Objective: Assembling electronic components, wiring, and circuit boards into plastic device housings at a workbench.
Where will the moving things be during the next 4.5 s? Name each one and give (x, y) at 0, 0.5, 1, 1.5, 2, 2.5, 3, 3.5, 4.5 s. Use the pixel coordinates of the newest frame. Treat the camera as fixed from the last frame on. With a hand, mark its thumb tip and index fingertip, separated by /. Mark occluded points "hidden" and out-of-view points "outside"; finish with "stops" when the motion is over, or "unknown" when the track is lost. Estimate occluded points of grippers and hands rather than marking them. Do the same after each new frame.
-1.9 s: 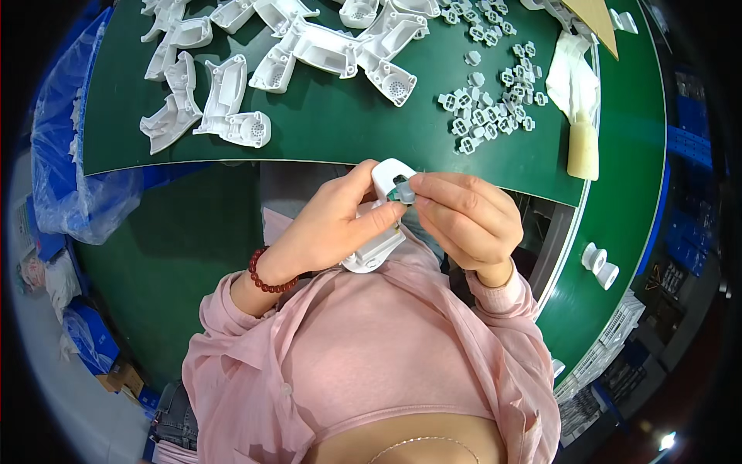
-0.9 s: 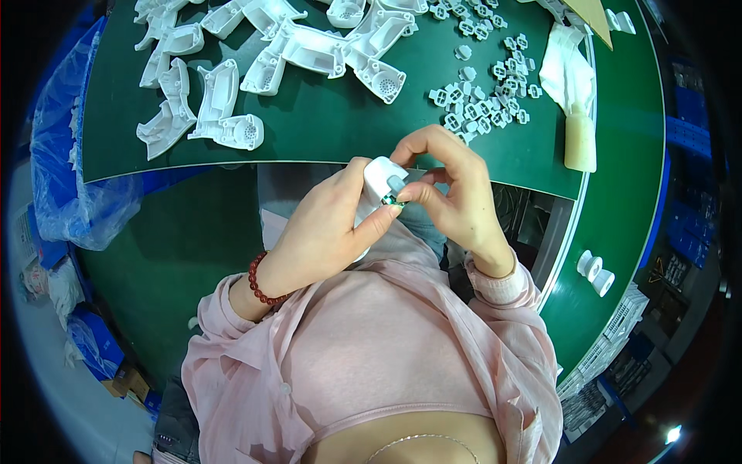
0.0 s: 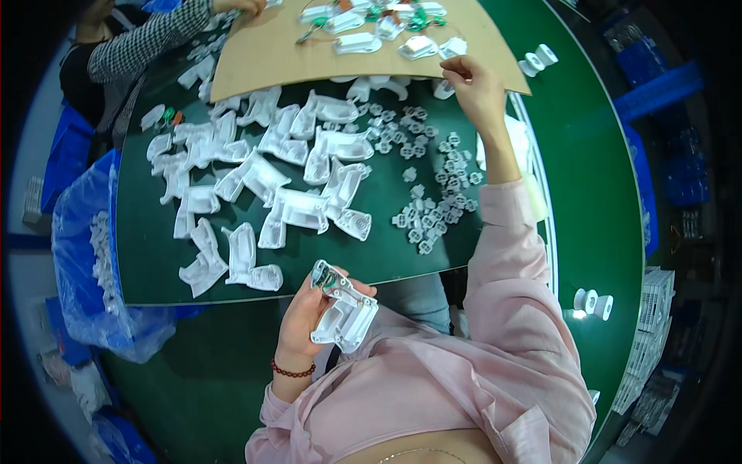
white housing half with electronics: (342, 309) (333, 316) (354, 316) (355, 314) (367, 303) (378, 292) (359, 288) (362, 295) (379, 305)
small grey button: (319, 274) (309, 283) (328, 279) (327, 276) (333, 260) (354, 263) (377, 280) (390, 288) (401, 299)
white housing cover half: (445, 88) (445, 88) (452, 87) (464, 107) (480, 233) (461, 266) (403, 283) (385, 291) (401, 303)
left hand: (312, 286)/(343, 274) (305, 294)/(338, 279) (328, 291)/(355, 277) (330, 288)/(352, 273) (332, 276)/(362, 262) (365, 279)/(374, 252) (387, 294)/(365, 264) (394, 302)/(368, 271) (432, 343)/(370, 263)
right hand: (446, 71)/(445, 64) (415, 121)/(413, 104) (432, 90)/(451, 94) (473, 109)/(490, 98) (478, 234)/(480, 202) (463, 261)/(468, 231) (408, 284)/(412, 254) (398, 291)/(403, 259) (407, 318)/(388, 276)

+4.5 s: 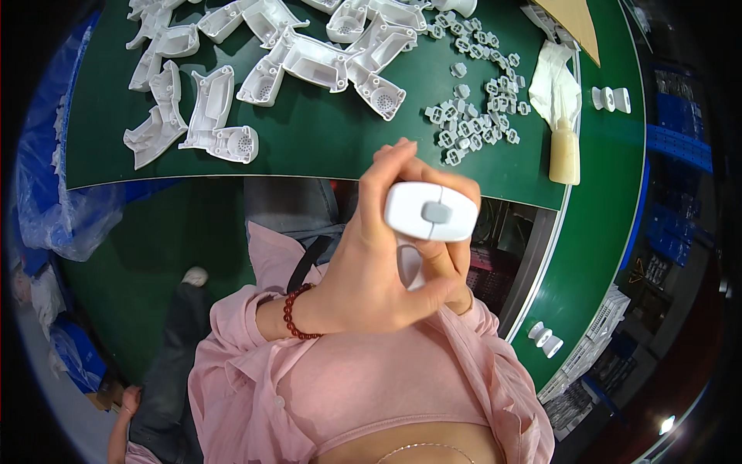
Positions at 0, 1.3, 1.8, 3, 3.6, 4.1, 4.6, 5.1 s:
white housing half with electronics: (408, 211) (575, 248) (624, 265) stops
white housing cover half: (459, 218) (585, 250) (633, 271) stops
white housing half with grille: (376, 63) (376, 63) (376, 63) (353, 176) (362, 169) (361, 175) (349, 179) (356, 186)
white housing shell half: hidden hidden hidden (555, 27) (558, 34) (535, 28) (539, 32) (539, 32)
white housing shell half: outside outside outside outside outside outside outside (522, 85)
left hand: (450, 282)/(409, 148) (418, 207)/(430, 178) (347, 164)/(352, 144) (330, 146)/(384, 151) (341, 149)/(386, 148) (342, 154)/(384, 156) (330, 160)/(379, 157) (336, 166)/(387, 164)
right hand: (443, 241)/(423, 175) (593, 272)/(590, 266) (386, 119)/(409, 77) (517, 66)/(518, 53) (521, 36)/(529, 26) (501, 36)/(520, 31) (474, 17)/(496, 15) (555, 70)/(561, 79)

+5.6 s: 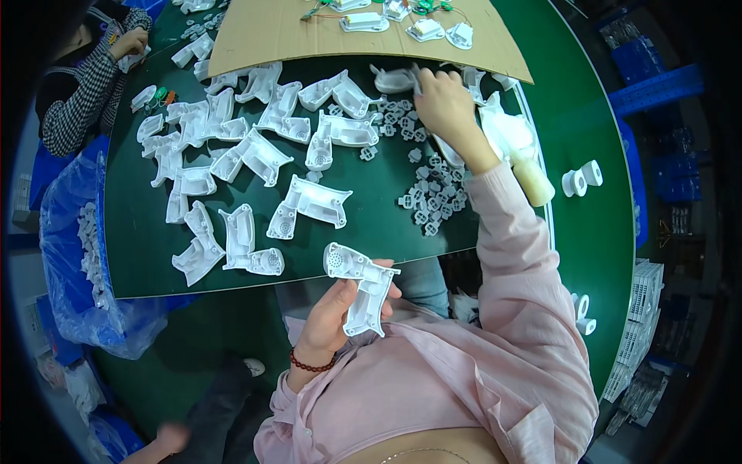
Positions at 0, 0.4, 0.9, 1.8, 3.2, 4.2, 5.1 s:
white housing half with grille: (366, 288) (370, 279) (357, 275) (346, 283) (350, 266) (344, 274) (338, 265)
white battery base with wired circuit boards: (460, 35) (458, 36) (455, 37) (467, 44) (408, 260) (390, 259) (379, 248)
white housing shell half: (397, 79) (442, 107) stops
left hand: (349, 278)/(386, 262) (354, 269)/(390, 258) (336, 265)/(372, 253) (327, 274)/(366, 258) (339, 271)/(358, 220) (355, 292)/(348, 224) (352, 277)/(348, 221)
right hand: (420, 93)/(426, 80) (443, 37)/(430, 15) (483, 24)/(466, 8) (455, 38)/(470, 45) (419, 278)/(414, 265) (389, 283)/(398, 262) (374, 280)/(384, 259)

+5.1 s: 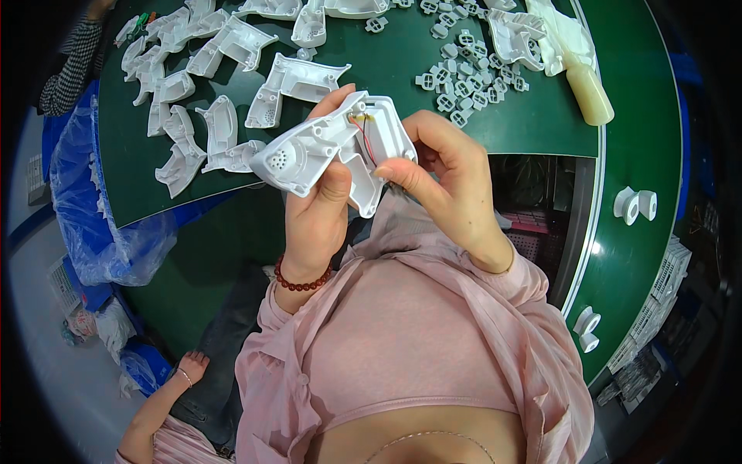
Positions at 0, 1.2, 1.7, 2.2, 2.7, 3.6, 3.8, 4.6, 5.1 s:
white housing half with grille: (327, 153) (339, 198) (371, 211) (370, 208) (361, 204) (363, 212) (364, 212) (362, 202) (360, 200)
white battery base with wired circuit boards: (387, 133) (374, 207) (389, 235) (381, 236) (364, 232) (367, 236) (369, 236) (373, 229) (368, 229)
left hand: (333, 163)/(339, 94) (331, 190)/(351, 160) (361, 198)/(391, 193) (362, 190)/(389, 198) (353, 182)/(381, 188) (357, 185)/(386, 198) (358, 182)/(386, 191) (359, 171)/(376, 185) (355, 172)/(369, 188)
right hand: (375, 173)/(393, 148) (465, 143)/(461, 120) (394, 134)/(377, 120) (403, 143)/(383, 130) (390, 151)/(368, 142) (379, 179)/(375, 165) (380, 182)/(374, 172) (432, 130)/(397, 111) (398, 164)/(401, 137)

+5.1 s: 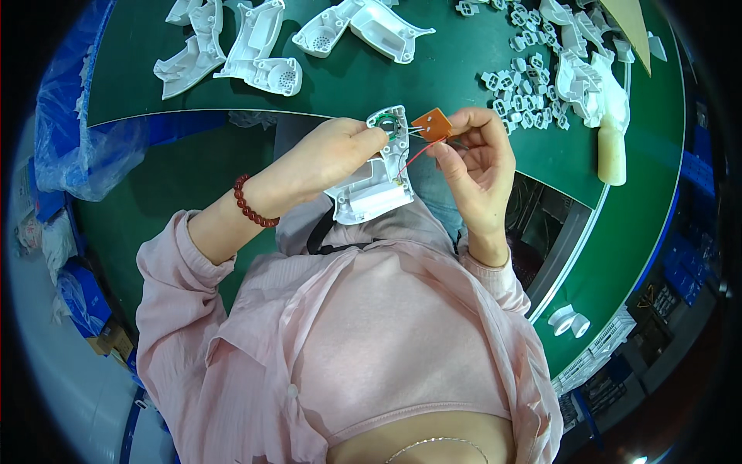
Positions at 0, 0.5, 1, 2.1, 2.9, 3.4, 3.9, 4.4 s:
white housing half with grille: (374, 168) (374, 169) (375, 172) (375, 176) (387, 186) (386, 186) (387, 169) (387, 179)
white battery base with wired circuit boards: (378, 202) (375, 201) (375, 204) (386, 204) (399, 220) (397, 219) (396, 206) (400, 215)
left hand: (383, 137)/(385, 159) (387, 131)/(380, 160) (386, 136)/(374, 154) (379, 129)/(401, 157) (369, 129)/(410, 143) (387, 140)/(413, 140) (371, 119)/(405, 123) (377, 117)/(413, 127)
right hand: (436, 146)/(452, 120) (434, 142)/(447, 124) (414, 150)/(404, 134) (416, 136)/(401, 123) (423, 141)/(428, 128) (422, 142)/(421, 125) (423, 153)/(439, 139) (403, 151)/(424, 131)

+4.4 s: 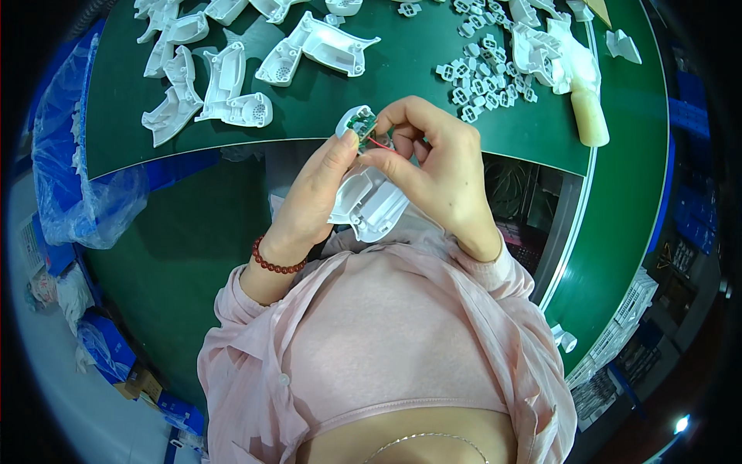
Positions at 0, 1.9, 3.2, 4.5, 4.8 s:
white housing half with grille: (364, 186) (352, 174) (368, 184) (358, 196) (354, 192)
white battery base with wired circuit boards: (381, 216) (377, 209) (374, 217) (357, 222) (353, 219)
small grey button: hidden hidden (424, 108) (371, 156) (372, 151)
left hand: (343, 131)/(381, 132) (340, 139)/(360, 129) (368, 154)/(391, 148) (372, 171)/(373, 155) (376, 174)/(359, 161)
right hand: (372, 156)/(387, 134) (385, 169)/(383, 154) (424, 113)/(419, 88) (389, 162)/(386, 157) (392, 161)/(391, 156)

